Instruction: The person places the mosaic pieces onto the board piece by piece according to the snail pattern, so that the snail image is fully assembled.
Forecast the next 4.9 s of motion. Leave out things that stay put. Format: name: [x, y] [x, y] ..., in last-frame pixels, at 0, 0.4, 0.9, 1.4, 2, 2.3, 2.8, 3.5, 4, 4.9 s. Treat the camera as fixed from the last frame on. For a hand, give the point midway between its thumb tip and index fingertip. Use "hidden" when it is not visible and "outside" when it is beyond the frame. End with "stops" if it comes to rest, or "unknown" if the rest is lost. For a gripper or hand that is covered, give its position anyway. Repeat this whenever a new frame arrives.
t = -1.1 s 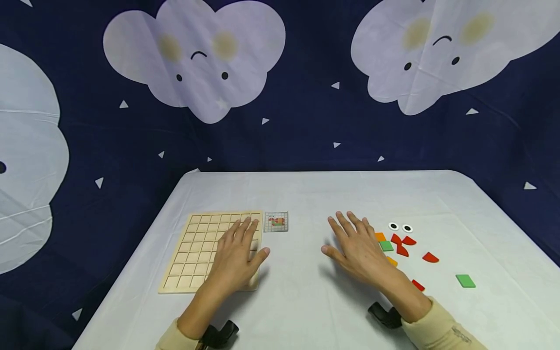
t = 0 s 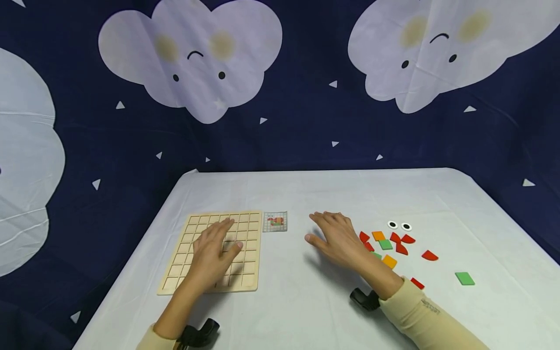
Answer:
wooden grid board: [214, 251] [214, 251] [214, 251] [214, 251] [214, 251] [214, 251] [214, 251] [214, 251] [216, 251] [256, 252]
snail pattern card: [276, 222] [276, 222] [276, 222] [276, 222] [276, 222] [276, 222] [276, 222] [275, 222] [277, 222] [317, 223]
left hand: [237, 233] [229, 230] [217, 231] [199, 235] [181, 241] [179, 243] [177, 246] [178, 248] [178, 248] [217, 250]
right hand: [310, 227] [302, 225] [292, 222] [286, 222] [284, 221] [283, 220] [279, 220] [278, 220] [281, 224] [322, 224]

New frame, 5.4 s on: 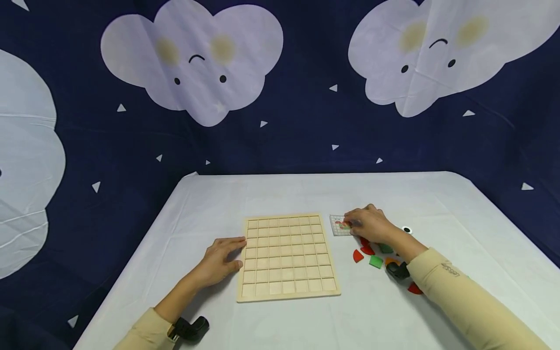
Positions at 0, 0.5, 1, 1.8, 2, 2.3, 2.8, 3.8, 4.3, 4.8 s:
wooden grid board: [286, 256] [307, 255] [312, 256] stops
snail pattern card: [343, 225] [357, 226] [361, 226] stops
red quarter-circle piece: [402, 252] [402, 252] [402, 252] [402, 252] [402, 252] [402, 252] [402, 252] [402, 252] [401, 251] [387, 241]
left hand: [245, 253] [265, 252] [269, 251] stops
right hand: [349, 226] [363, 227] [367, 227] [370, 227] [371, 224] [374, 220] [394, 232] [402, 254] [401, 253] [385, 243]

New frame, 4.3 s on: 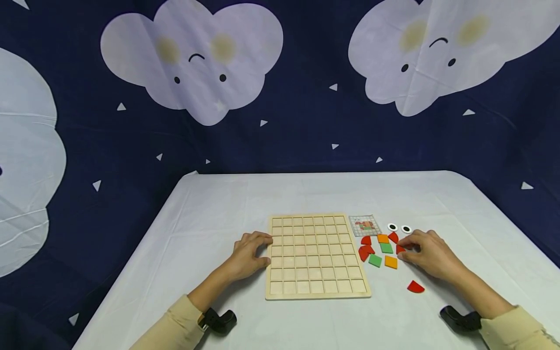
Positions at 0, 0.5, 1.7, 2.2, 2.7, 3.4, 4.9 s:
red quarter-circle piece: [401, 250] [386, 240] [333, 234] stops
right hand: [400, 252] [384, 242] [330, 235] [331, 239] [331, 239] [379, 227] [404, 244]

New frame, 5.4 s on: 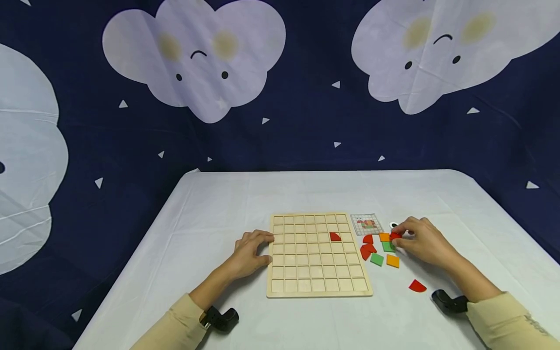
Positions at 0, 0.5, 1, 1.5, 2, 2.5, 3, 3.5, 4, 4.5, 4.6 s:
red quarter-circle piece: [396, 235] [352, 239] [337, 244] stops
orange square piece: [393, 261] [393, 261] [393, 261] [393, 261] [393, 261] [393, 261] [393, 261] [393, 261] [392, 260] [373, 251] [366, 247]
right hand: [394, 238] [350, 242] [334, 246] [334, 248] [342, 240] [385, 242] [394, 260] [394, 264] [394, 263] [377, 253] [369, 249]

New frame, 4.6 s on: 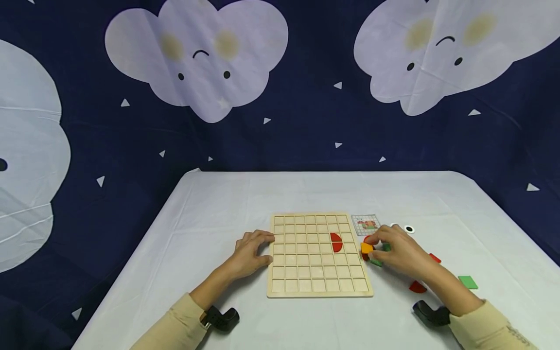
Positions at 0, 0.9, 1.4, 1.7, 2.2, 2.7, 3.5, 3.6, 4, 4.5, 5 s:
snail pattern card: [367, 225] [367, 225] [367, 225] [367, 225] [367, 225] [367, 225] [367, 225] [367, 225] [367, 225] [366, 223] [355, 220]
orange square piece: [367, 248] [323, 233] stops
orange square piece: [385, 238] [385, 238] [385, 238] [385, 238] [385, 238] [385, 238] [385, 238] [385, 238] [385, 239] [378, 235] [341, 241]
right hand: [369, 250] [324, 235] [325, 238] [325, 239] [332, 228] [373, 227] [390, 238] [389, 238] [389, 240] [380, 238] [344, 243]

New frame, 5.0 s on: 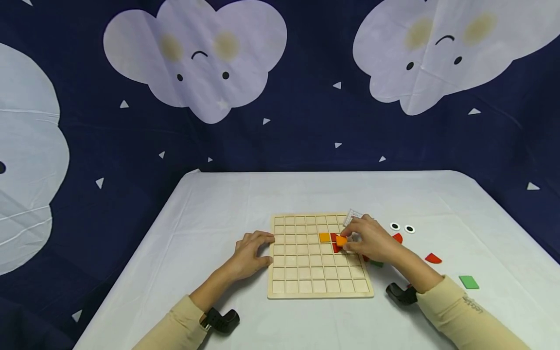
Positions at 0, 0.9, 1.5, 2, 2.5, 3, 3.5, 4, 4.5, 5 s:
orange square piece: [341, 241] [326, 245] stops
red quarter-circle piece: [369, 240] [369, 240] [369, 240] [369, 240] [369, 240] [369, 240] [368, 240] [369, 239] [350, 232] [316, 231]
right hand: [344, 243] [328, 247] [327, 249] [339, 243] [377, 241] [380, 240] [373, 242] [374, 241] [355, 234] [319, 233]

